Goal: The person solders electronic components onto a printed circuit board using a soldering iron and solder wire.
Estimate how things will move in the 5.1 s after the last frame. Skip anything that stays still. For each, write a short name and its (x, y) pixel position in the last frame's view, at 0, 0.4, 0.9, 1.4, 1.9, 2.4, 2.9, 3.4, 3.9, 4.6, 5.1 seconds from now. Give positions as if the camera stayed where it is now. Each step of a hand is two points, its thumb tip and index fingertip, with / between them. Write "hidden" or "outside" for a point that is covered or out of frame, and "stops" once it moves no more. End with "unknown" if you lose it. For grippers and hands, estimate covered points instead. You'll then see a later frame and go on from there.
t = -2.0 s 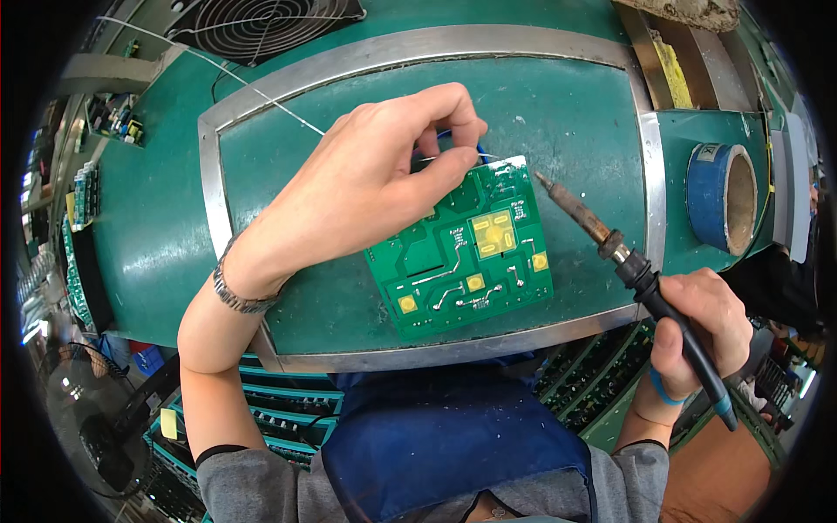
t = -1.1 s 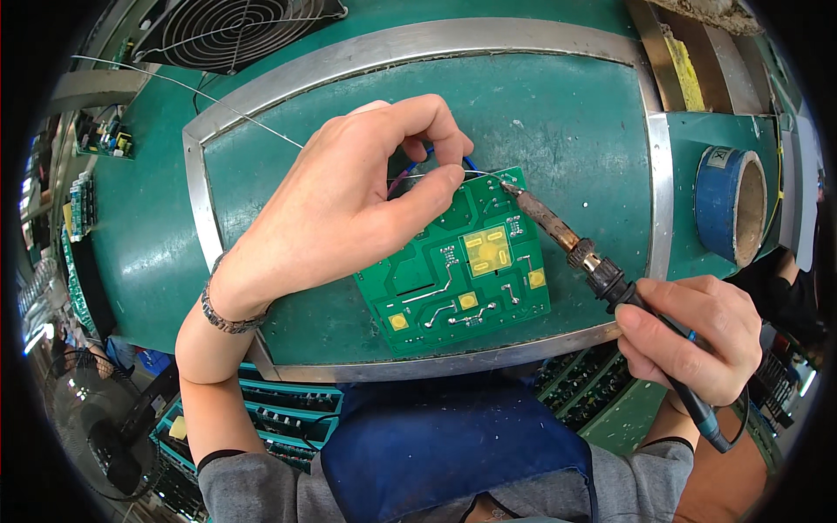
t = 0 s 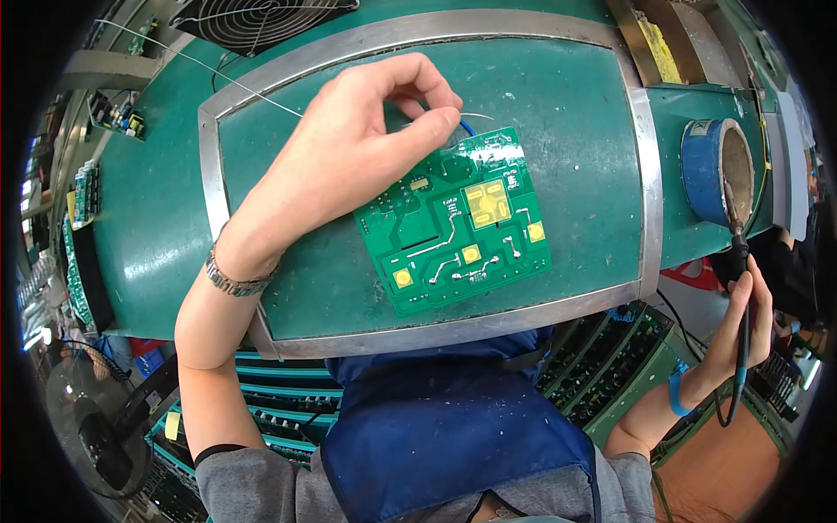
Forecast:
black soldering iron: (740, 255) (744, 265) (594, 217) (556, 220) (575, 221) (592, 247) (615, 345) (590, 345) (587, 349) (742, 280) (744, 284)
silver solder wire: (288, 110) (214, 168) (270, 295) (275, 306) (210, 188) (218, 204) (319, 284) (343, 289) stops
left hand: (451, 119)/(437, 123) (357, 163)/(353, 162) (394, 340)/(394, 334) (389, 344)/(393, 336) (320, 206)/(322, 188) (331, 236)/(341, 221) (448, 299)/(457, 285) (457, 293)/(467, 282) (461, 294)/(471, 283) (456, 295)/(463, 283) (463, 288)/(472, 277)
right hand: (749, 276)/(755, 260) (756, 306)/(761, 280) (554, 292)/(589, 239) (522, 281)/(544, 247) (529, 290)/(559, 252) (560, 302)/(588, 274) (632, 395)/(644, 349) (603, 380)/(618, 349) (595, 386)/(613, 354) (748, 324)/(749, 296) (760, 325)/(763, 296)

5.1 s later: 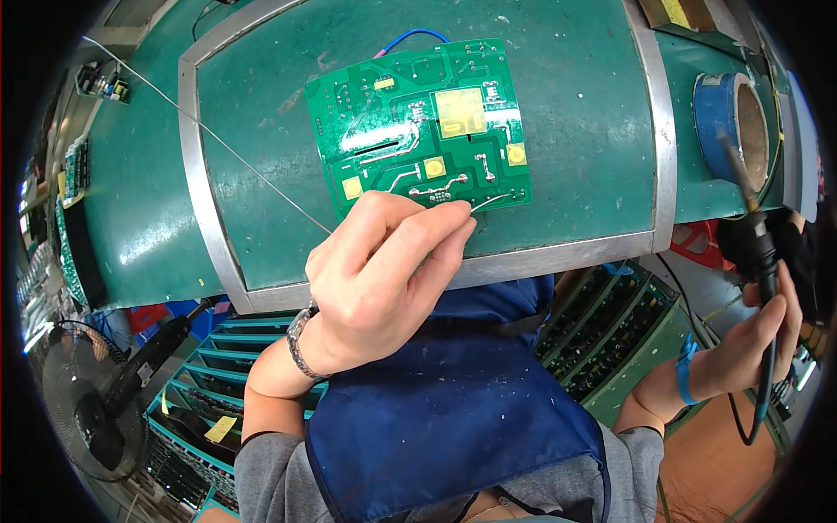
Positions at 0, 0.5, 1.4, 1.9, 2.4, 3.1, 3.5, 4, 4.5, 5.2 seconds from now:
black soldering iron: (764, 248) (643, 279) (630, 278) (625, 277) (639, 283) (762, 217) (674, 195) (594, 159) (614, 175) (605, 174)
silver solder wire: (314, 221) (325, 221) (329, 219) (329, 221) (307, 220) (161, 194) (165, 52) stops
green circuit board with blue wire: (418, 132) (418, 132) (418, 132) (418, 132) (418, 132) (418, 132) (419, 135) (368, 140) hidden hidden
left hand: (451, 224)/(460, 208) (459, 225)/(467, 209) (465, 222)/(476, 208) (467, 217)/(480, 205) (444, 218)/(450, 198) (242, 186)/(237, 174) (315, 104)/(324, 83) (267, 95)/(295, 91) unknown
right hand: (781, 296)/(782, 265) (682, 321)/(685, 279) (667, 317)/(671, 277) (659, 320)/(669, 278) (675, 330)/(682, 284) (775, 234)/(777, 219) (658, 273)/(672, 201) (550, 208)/(581, 163) (599, 227)/(606, 182) (591, 228)/(596, 187)

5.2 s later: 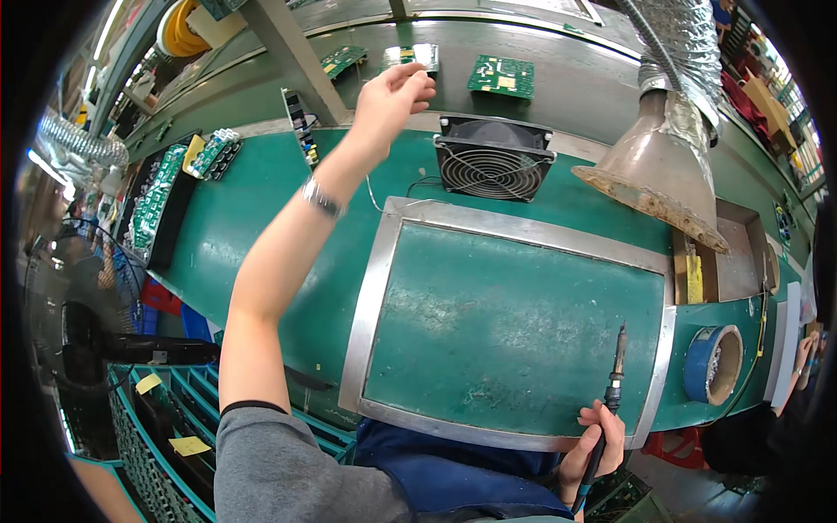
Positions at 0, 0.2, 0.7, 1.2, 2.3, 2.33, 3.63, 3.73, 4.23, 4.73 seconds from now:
black soldering iron: (612, 399) (610, 399) (608, 399) (627, 405) (628, 420) (628, 422) (601, 421) (602, 421) (599, 416) (592, 416)
silver solder wire: (370, 190) (370, 190) (370, 190) (370, 190) (358, 151) (359, 157) (424, 329) (424, 331) (429, 327) (429, 323)
green circuit board with blue wire: (302, 128) (302, 128) (261, 164) (517, 342) (525, 347) stops
left hand: (421, 75)/(413, 67) (317, 93)/(297, 76) (213, 168)/(221, 157) (514, 279)/(524, 286) (391, 211)/(386, 201) (390, 218)/(386, 209) (501, 388)/(517, 383) (499, 389)/(517, 384) (500, 387)/(524, 380) unknown
right hand: (595, 427)/(605, 405) (596, 425)/(604, 404) (596, 418)/(601, 400) (608, 438)/(623, 407) (612, 458)/(629, 429) (617, 460)/(635, 429) (613, 440)/(621, 425) (614, 439)/(621, 425) (611, 434)/(619, 421) (603, 432)/(612, 420)

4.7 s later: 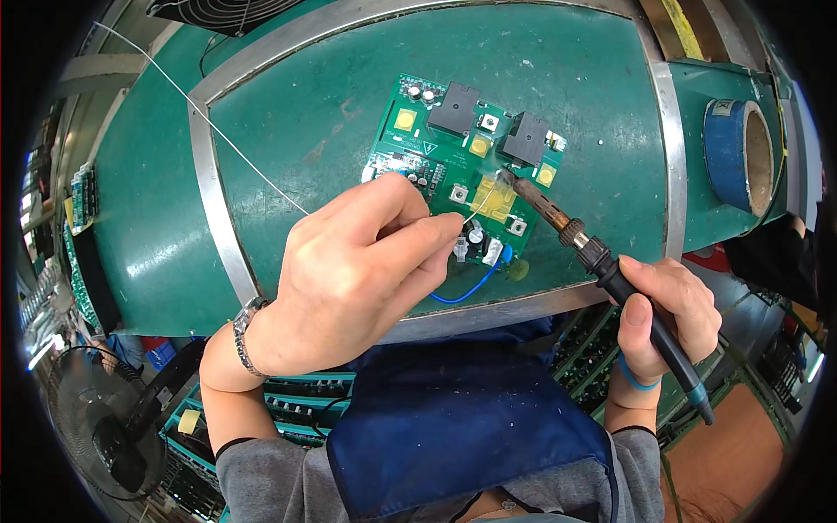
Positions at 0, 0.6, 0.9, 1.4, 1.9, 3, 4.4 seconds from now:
black soldering iron: (598, 259) (601, 270) (621, 284) (604, 279) (615, 288) (553, 275) (589, 277)
silver solder wire: (285, 207) (283, 202) (322, 215) (329, 210) (336, 215) (258, 267) (243, 254)
right hand: (623, 289)/(633, 262) (627, 306)/(637, 274) (640, 320)/(652, 287) (621, 314)/(634, 284) (631, 324)/(644, 292) (577, 314)/(579, 277) (611, 327)/(611, 295)

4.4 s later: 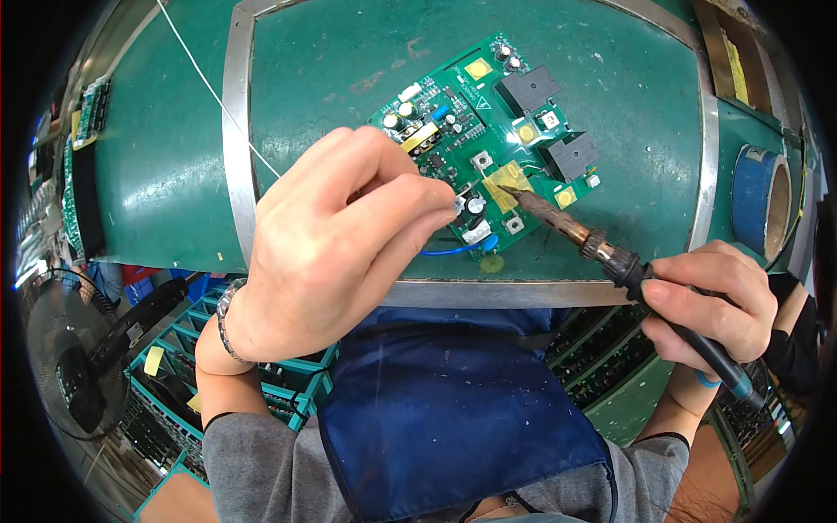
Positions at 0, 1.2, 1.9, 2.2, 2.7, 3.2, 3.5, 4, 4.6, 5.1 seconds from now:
black soldering iron: (625, 268) (640, 248) (635, 219) (634, 225) (643, 247) (653, 268) (641, 267) (621, 264) (753, 285) (766, 285)
silver solder wire: (267, 162) (283, 213) (327, 195) (330, 192) (278, 194) (279, 193) (313, 177) (306, 168) (282, 136) outside
green circuit board with blue wire: (484, 141) (484, 141) (484, 141) (484, 141) (484, 141) (484, 141) (467, 150) (466, 148) (469, 145) (563, 150)
left hand: (420, 217)/(436, 194) (427, 252)/(459, 227) (433, 251)/(491, 230) (435, 247)/(496, 224) (420, 246)/(450, 226) (416, 256)/(446, 233) (427, 251)/(480, 225) (424, 250)/(479, 225) (403, 212)/(442, 178) (504, 139)/(538, 108)
right hand: (636, 323)/(647, 288) (669, 308)/(677, 247) (686, 257)/(668, 205) (683, 262)/(668, 210) (677, 288)/(675, 237) (681, 316)/(683, 263) (670, 311)/(673, 260) (649, 304)/(654, 260) (757, 327)/(767, 303) (765, 320)/(771, 302)

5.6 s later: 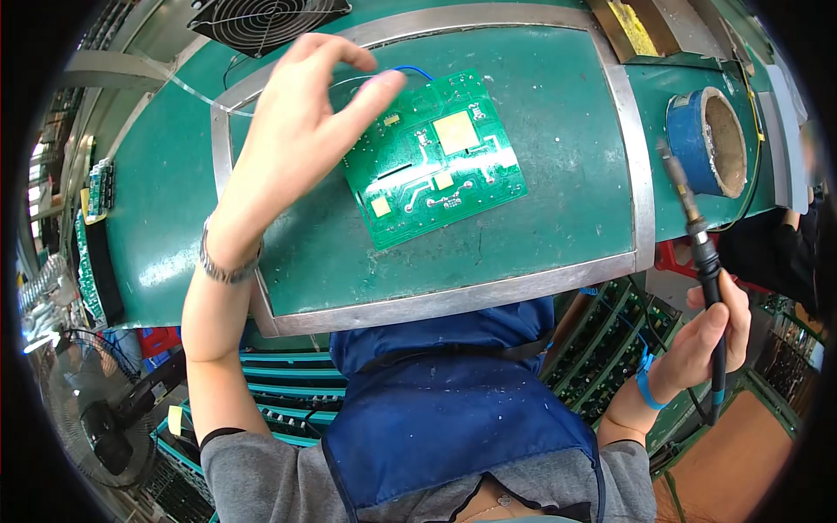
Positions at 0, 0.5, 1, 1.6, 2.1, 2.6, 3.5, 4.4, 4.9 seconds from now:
black soldering iron: (705, 255) (626, 214) (583, 130) (586, 129) (571, 138) (587, 136) (637, 229) (539, 259) (525, 259)
silver solder wire: (233, 111) (221, 131) (280, 84) (284, 76) (286, 82) (284, 81) (217, 104) (263, 197) (269, 193)
green circuit board with blue wire: (432, 157) (432, 157) (432, 157) (431, 168) (435, 175) (444, 189) stops
left hand: (384, 89)/(365, 75) (364, 112)/(371, 101) (407, 82)/(401, 77) (396, 91)/(389, 94) (399, 98)/(396, 93) (403, 89)/(399, 89) (366, 103)/(368, 94) (384, 220)/(388, 202) (389, 208)/(394, 188)
right hand: (716, 306)/(724, 271) (650, 255)/(662, 218) (640, 134)/(630, 127) (638, 119)/(621, 124) (626, 137)/(612, 134) (638, 143)/(630, 136) (695, 270)/(672, 229) (566, 298)/(585, 263) (544, 302)/(565, 266)

